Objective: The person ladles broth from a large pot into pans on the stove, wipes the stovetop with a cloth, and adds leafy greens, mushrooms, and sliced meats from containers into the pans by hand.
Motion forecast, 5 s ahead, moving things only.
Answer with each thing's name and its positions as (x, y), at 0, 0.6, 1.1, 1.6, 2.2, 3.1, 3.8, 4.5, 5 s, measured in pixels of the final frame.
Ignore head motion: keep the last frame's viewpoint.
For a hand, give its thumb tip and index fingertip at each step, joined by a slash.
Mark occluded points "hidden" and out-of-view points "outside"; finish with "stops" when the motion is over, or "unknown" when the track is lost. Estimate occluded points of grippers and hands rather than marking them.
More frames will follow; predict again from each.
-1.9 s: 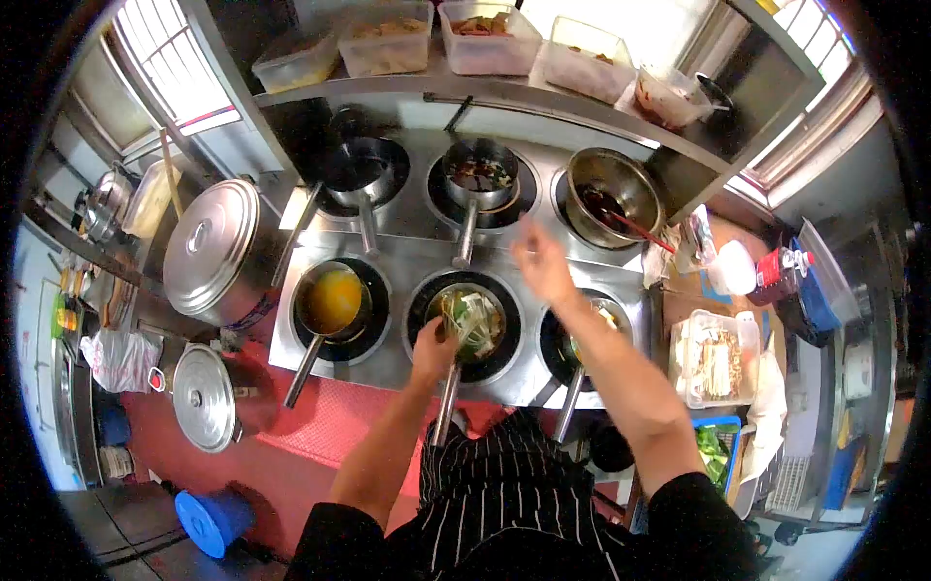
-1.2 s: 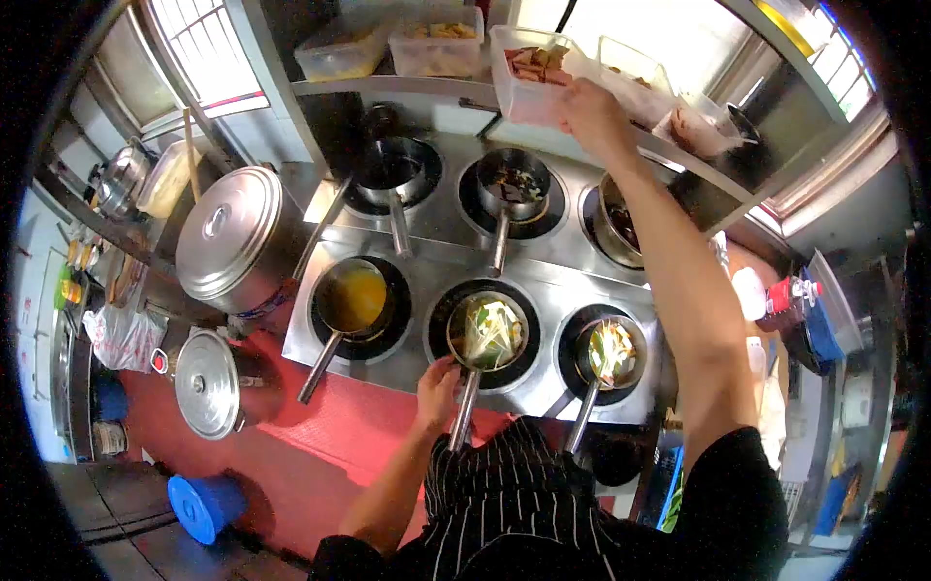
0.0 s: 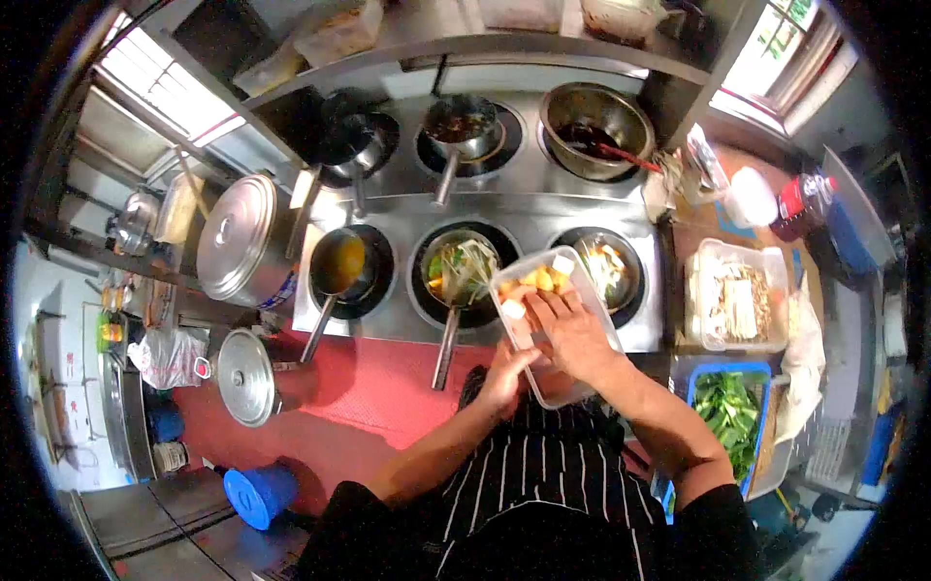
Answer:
clear plastic tub of luncheon meat: (553, 322) (539, 328) (533, 325) (507, 320) (521, 322) (545, 336) (543, 336) (540, 332) (531, 328)
handful of pink luncheon meat slices: hidden (539, 328) (567, 319) (611, 286) (606, 281) stops
left hand: (535, 351)/(535, 333) (523, 348)/(535, 339) (517, 345)/(521, 332) (490, 341)/(487, 335) (500, 345)/(501, 332) (522, 350)/(521, 335) (524, 351)/(522, 336) (522, 351)/(520, 332) (513, 345)/(517, 329)
right hand: (546, 338)/(540, 299) (550, 345)/(551, 322) (570, 326)/(563, 300) (605, 293)/(606, 279) (604, 288)/(608, 276) (555, 326)/(549, 312) (548, 344)/(544, 317) (547, 377)/(539, 364) (549, 363)/(545, 353)

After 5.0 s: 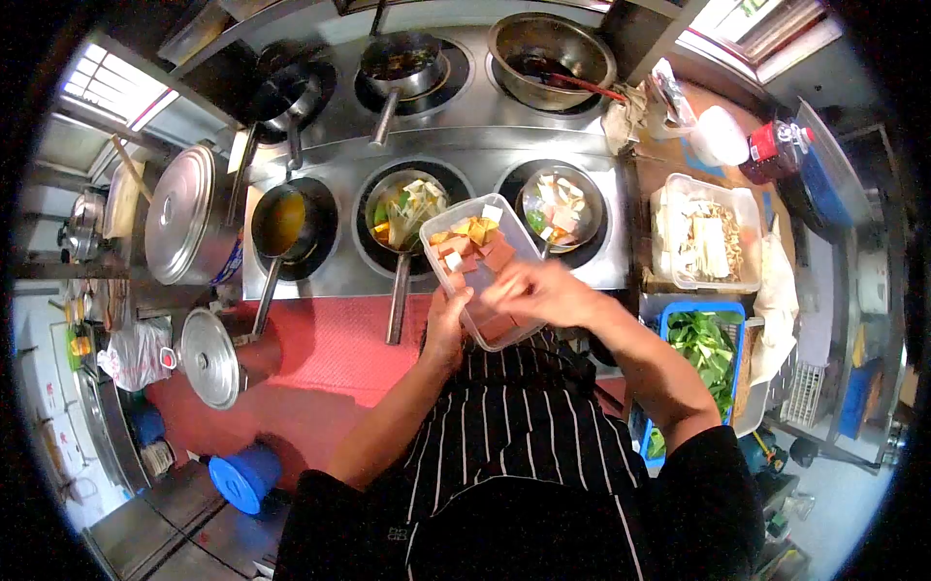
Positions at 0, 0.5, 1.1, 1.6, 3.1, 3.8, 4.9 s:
clear plastic tub of luncheon meat: (486, 270) (487, 269) (493, 275) (490, 276) (344, 285) (365, 292) (370, 305)
handful of pink luncheon meat slices: (499, 295) (560, 211) (555, 214) (555, 214) hidden hidden hidden
handful of pink luncheon meat slices: hidden hidden hidden hidden hidden (390, 318) (388, 256)
left hand: (468, 290)/(471, 272) (463, 291)/(466, 271) (465, 294)/(468, 274) (465, 299)/(465, 277) (328, 315)/(337, 309) (342, 317)/(344, 305) (345, 329)/(354, 321)
right hand: (508, 309)/(503, 297) (565, 213)/(563, 201) (481, 232)/(476, 220) (468, 289)/(474, 257) (436, 197)/(433, 197) (389, 300)/(386, 306) (385, 254)/(381, 257)

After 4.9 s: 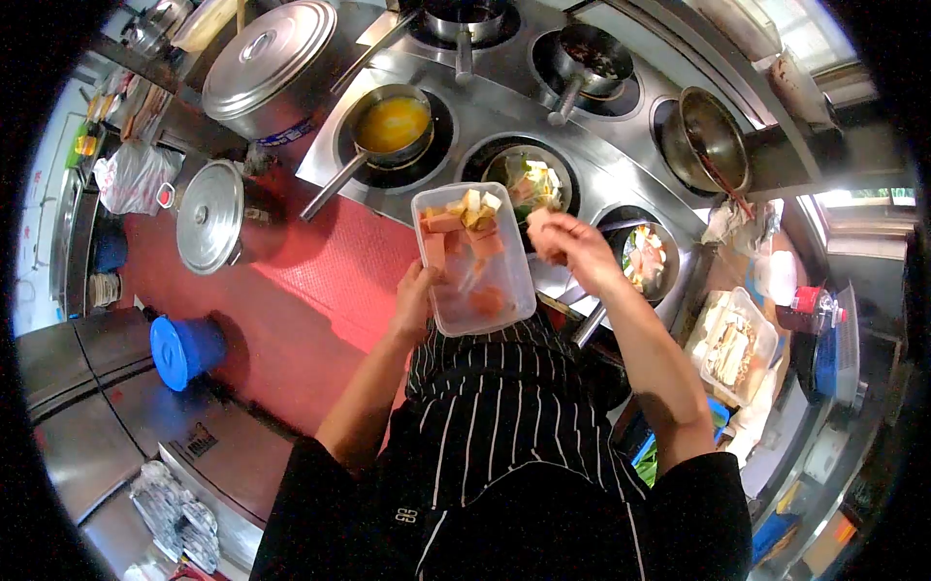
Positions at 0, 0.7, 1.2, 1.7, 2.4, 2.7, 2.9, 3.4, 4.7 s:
clear plastic tub of luncheon meat: (473, 259) (484, 255) (481, 257) (487, 262) (476, 255) (492, 258) (488, 261) (458, 235) hidden
handful of pink luncheon meat slices: (541, 229) (541, 202) hidden hidden hidden hidden hidden hidden hidden
pink luncheon meat slices: hidden hidden hidden hidden hidden hidden (450, 244) (539, 198) (532, 199)
left hand: (436, 270)/(442, 264) (452, 265)/(450, 253) (445, 267)/(448, 262) (449, 269)/(453, 267) (436, 267)/(445, 264) (459, 266)/(462, 258) (457, 269)/(459, 263) (420, 250)/(428, 249) (485, 276)/(480, 271)
right hand: (546, 228)/(534, 227) (501, 295)/(497, 276) (507, 238)/(507, 227) (494, 261)/(494, 253) (561, 194)/(562, 182) (460, 249)/(472, 236) (450, 251)/(465, 236) (538, 222)/(544, 210) (687, 203)/(674, 203)

